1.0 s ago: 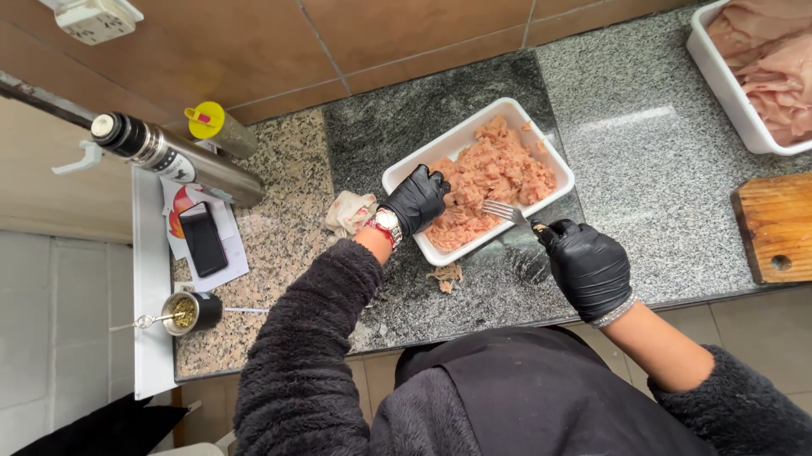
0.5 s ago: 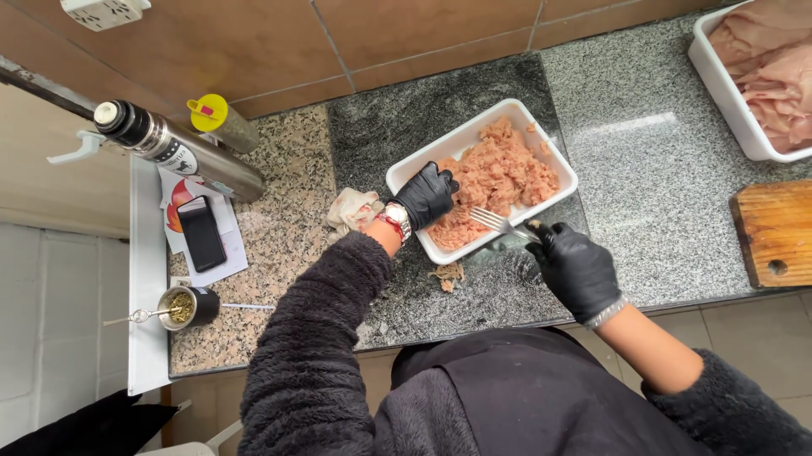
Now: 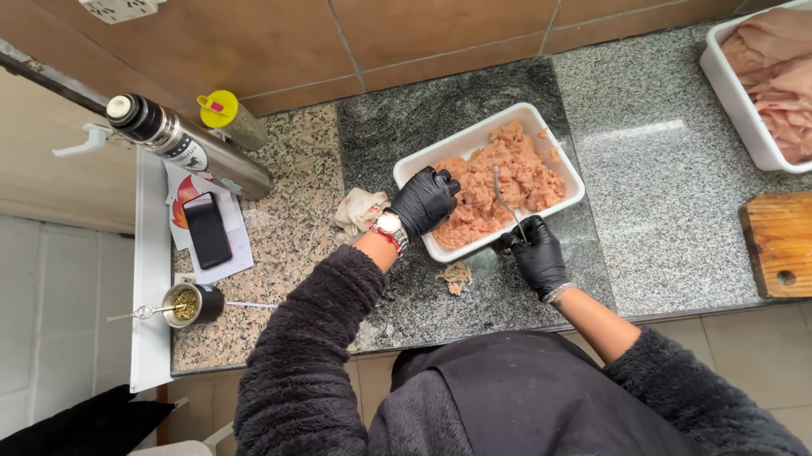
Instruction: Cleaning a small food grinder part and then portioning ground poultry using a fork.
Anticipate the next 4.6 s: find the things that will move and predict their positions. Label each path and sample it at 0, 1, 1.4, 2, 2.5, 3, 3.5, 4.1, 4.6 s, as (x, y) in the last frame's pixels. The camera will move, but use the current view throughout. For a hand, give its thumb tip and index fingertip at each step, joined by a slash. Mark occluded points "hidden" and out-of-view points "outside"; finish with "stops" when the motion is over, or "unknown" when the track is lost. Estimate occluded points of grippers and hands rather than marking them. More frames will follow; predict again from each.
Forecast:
metal fork: (505, 205) (485, 275) (487, 250) (469, 208) (461, 211) (492, 221) (500, 202) (491, 192) (490, 186)
white tray of ground poultry: (490, 181) (490, 181) (490, 181) (494, 160) (502, 158) (502, 172) (490, 172) (480, 153) (480, 153)
left hand: (443, 205)/(437, 205) (441, 293)/(453, 273) (406, 264)/(412, 232) (444, 243)/(425, 204) (430, 162)/(421, 126) (433, 159)/(451, 126) (425, 167)/(433, 134) (448, 194)/(463, 186) (442, 179)/(442, 179)
right hand: (504, 237)/(514, 234) (518, 288)/(503, 277) (516, 271)/(501, 250) (488, 224)/(482, 216) (485, 222)/(487, 218) (510, 230)/(510, 225) (519, 213)/(521, 209) (514, 204)/(512, 195) (512, 201)/(516, 199)

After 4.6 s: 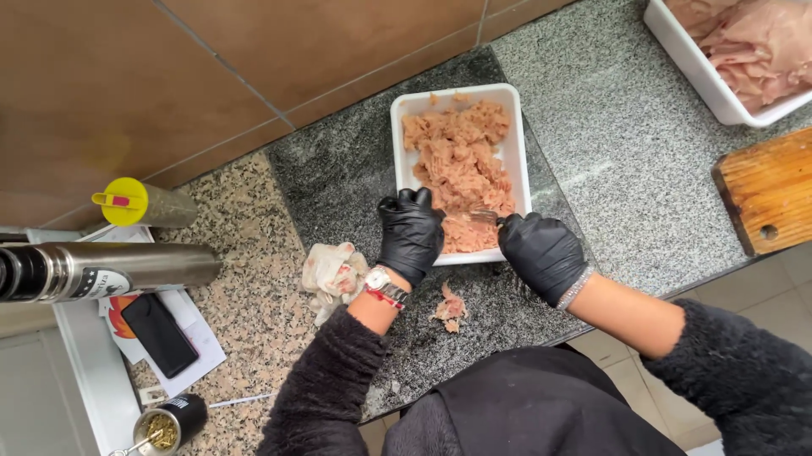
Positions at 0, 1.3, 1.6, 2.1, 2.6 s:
metal fork: (492, 218) (528, 260) (506, 314) (515, 324) (509, 235)
left hand: (436, 219)/(435, 217) (458, 281)/(458, 269) (458, 315)/(460, 304) (427, 308)/(435, 289) (452, 231)/(456, 230)
right hand: (522, 230)/(525, 227) (567, 274)/(570, 271) (548, 329)/(525, 317) (545, 334)/(536, 326) (531, 241)/(551, 243)

